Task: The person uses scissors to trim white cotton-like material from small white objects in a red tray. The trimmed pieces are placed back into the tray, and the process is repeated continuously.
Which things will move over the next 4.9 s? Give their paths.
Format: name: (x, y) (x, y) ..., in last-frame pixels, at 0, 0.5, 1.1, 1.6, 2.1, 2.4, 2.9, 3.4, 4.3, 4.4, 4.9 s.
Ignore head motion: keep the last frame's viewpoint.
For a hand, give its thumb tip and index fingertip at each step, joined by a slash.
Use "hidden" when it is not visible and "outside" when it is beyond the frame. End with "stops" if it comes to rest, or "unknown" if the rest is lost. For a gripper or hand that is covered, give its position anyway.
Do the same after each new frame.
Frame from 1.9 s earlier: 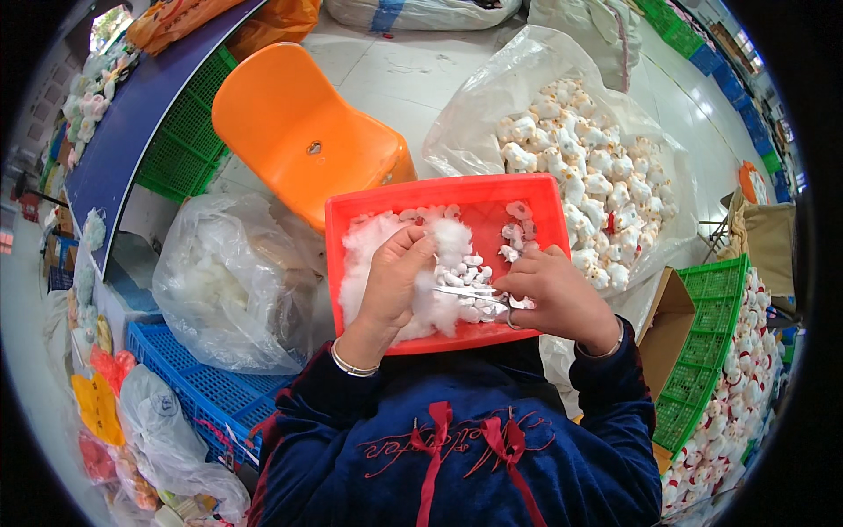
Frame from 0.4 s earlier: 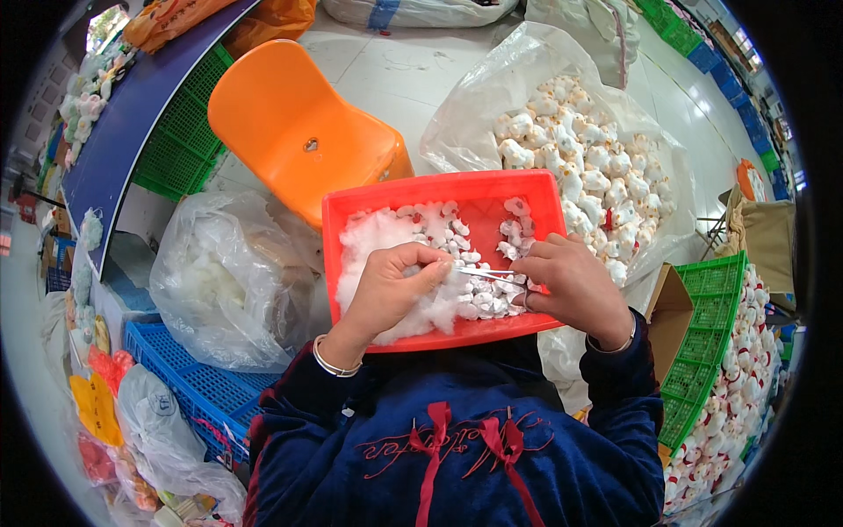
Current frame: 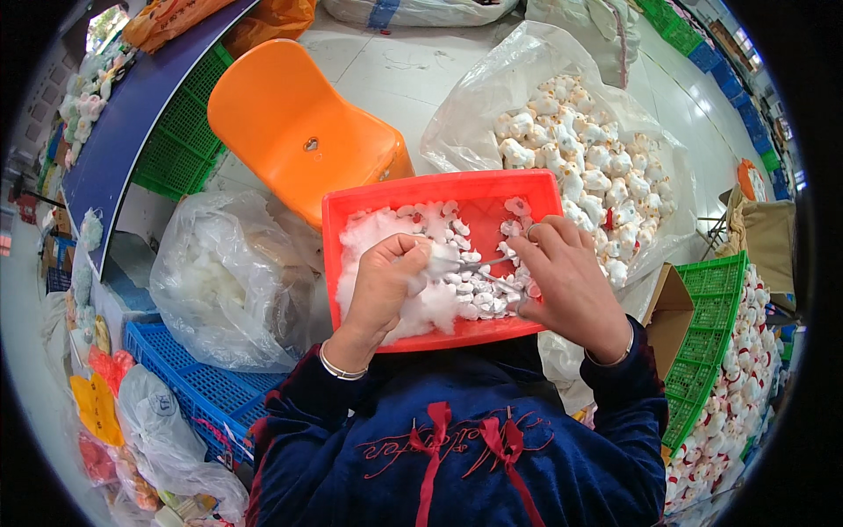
metal scissors (forceps): (493, 273) (490, 275) (486, 277) (484, 275) (487, 271) (479, 276) (461, 301) (454, 266) (459, 264) (459, 262) (476, 262)
small white fabric piece: (432, 250) (441, 262) (440, 262) (432, 258) (427, 258) (431, 262) (431, 246) (423, 225) (414, 225) (417, 225) (431, 247)
left hand: (426, 243)/(431, 250) (435, 262)/(440, 261) (436, 262)/(440, 260) (427, 255)/(434, 255) (420, 258)/(426, 256) (423, 260)/(429, 256) (428, 249)/(427, 240) (425, 239)/(431, 228) (417, 236)/(415, 226) (423, 241)/(423, 233) (419, 247)/(428, 239)
right hand: (523, 297)/(514, 247) (524, 300)/(515, 268) (520, 302)/(510, 277) (509, 307)/(504, 265) (519, 305)/(512, 259) (508, 309)/(502, 271) (457, 341)/(459, 334) (453, 305)/(466, 284) (472, 302)/(481, 277) (468, 303)/(476, 279) (509, 289)/(504, 263)

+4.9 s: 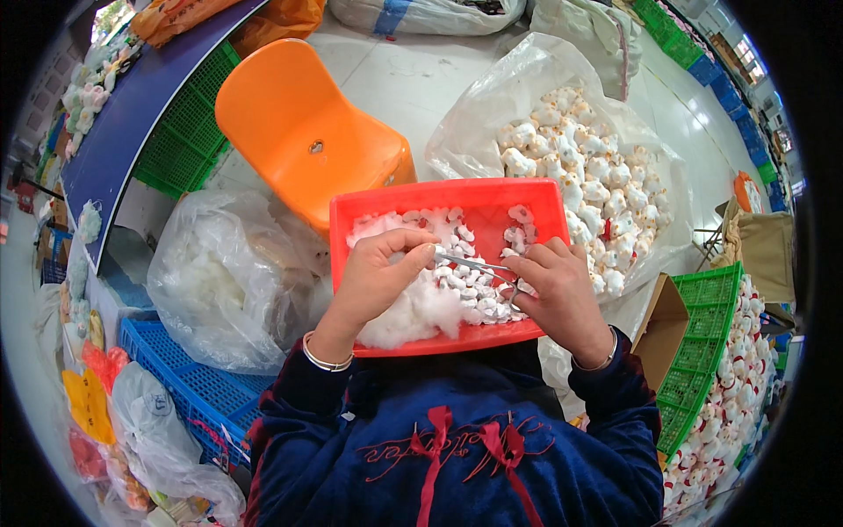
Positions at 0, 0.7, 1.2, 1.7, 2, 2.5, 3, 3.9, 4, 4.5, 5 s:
metal scissors (forceps): (482, 267) (477, 267) (478, 281) (474, 278) (476, 284) (516, 243) (523, 250) (554, 248) (547, 254) (531, 272) (534, 279)
small white fabric piece: (439, 252) (433, 253) (442, 259) (432, 256) (444, 256) (466, 273) (467, 292) hidden hidden hidden hidden
left hand: (427, 252)/(435, 243) (421, 248)/(428, 246) (434, 260)/(438, 254) (423, 256)/(429, 247) (435, 259)/(439, 249) (455, 271)/(462, 262) (460, 294)/(461, 279) (399, 261)/(409, 256) (404, 259)/(416, 255) (438, 282)/(445, 275) (479, 285)/(476, 280)
right hand: (513, 295)/(510, 269) (504, 299)/(503, 259) (499, 315)/(500, 286) (504, 313)/(500, 275) (498, 320)/(499, 301) (477, 284)/(483, 270) (501, 298)/(509, 278) (583, 262)/(578, 250) (575, 263)/(572, 256) (573, 295)/(571, 279) (557, 315)/(559, 285)

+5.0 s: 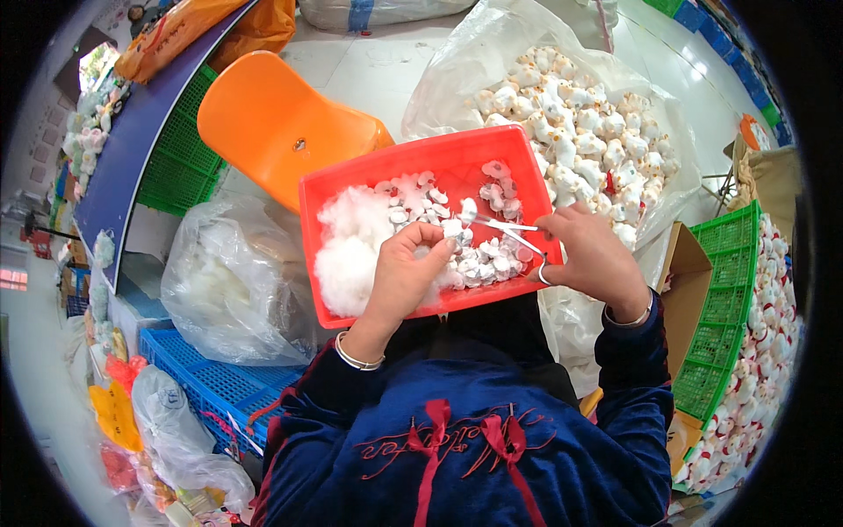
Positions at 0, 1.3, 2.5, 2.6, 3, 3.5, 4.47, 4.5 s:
metal scissors (forceps): (511, 231) (556, 228) (471, 259) (472, 259) (475, 267) (470, 263) (501, 298) (501, 297)
small white fabric piece: (452, 229) (450, 247) (421, 241) (420, 242) (423, 249) (425, 252) (463, 288) (464, 287)
left hand: (451, 243)/(449, 240) (449, 258)/(449, 249) (408, 240)/(421, 240) (403, 240)/(417, 239) (410, 246)/(425, 247) (419, 254)/(425, 250) (454, 311)/(472, 287) (454, 306)/(470, 288)
right hand: (544, 267)/(541, 234) (575, 278)/(583, 249) (498, 296)/(499, 271) (500, 293)/(502, 271) (489, 314)/(495, 283) (488, 321)/(488, 270) (514, 332)/(513, 308) (514, 332)/(514, 308)

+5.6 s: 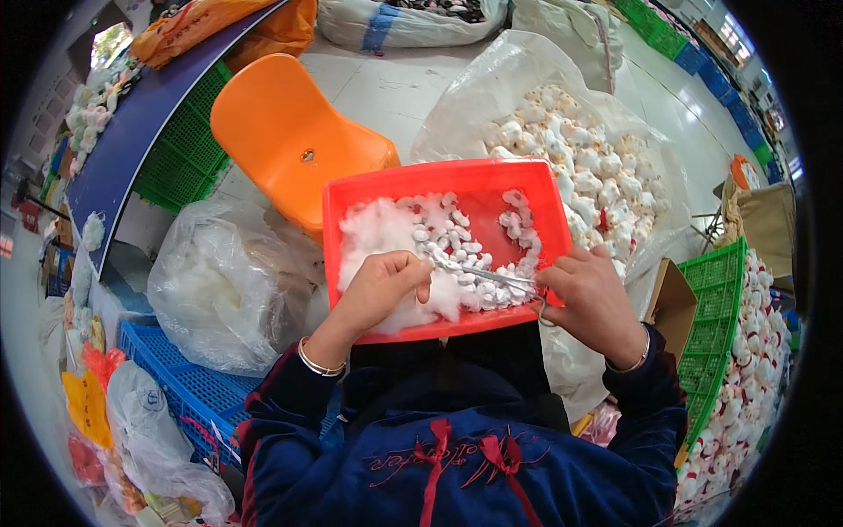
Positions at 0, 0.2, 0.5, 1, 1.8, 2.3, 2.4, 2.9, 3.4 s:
metal scissors (forceps): (503, 279) (510, 279) (504, 278) (496, 291) (473, 292) (472, 295) (474, 295) stops
small white fabric piece: (431, 266) (445, 264) (441, 260) (436, 263) (434, 260) (436, 260) (438, 261) (440, 263) (448, 272)
left hand: (426, 272)/(427, 283) (437, 263)/(437, 280) (439, 264)/(441, 270) (432, 260)/(435, 260) (422, 253)/(431, 258) (425, 254)/(433, 259) (428, 255)/(435, 260) (425, 256)/(435, 259) (432, 262)/(443, 269)
right hand: (547, 308)/(550, 293) (551, 301)/(552, 285) (543, 294)/(542, 279) (534, 320)/(536, 296) (495, 338)/(514, 323) (487, 341)/(504, 325) stops

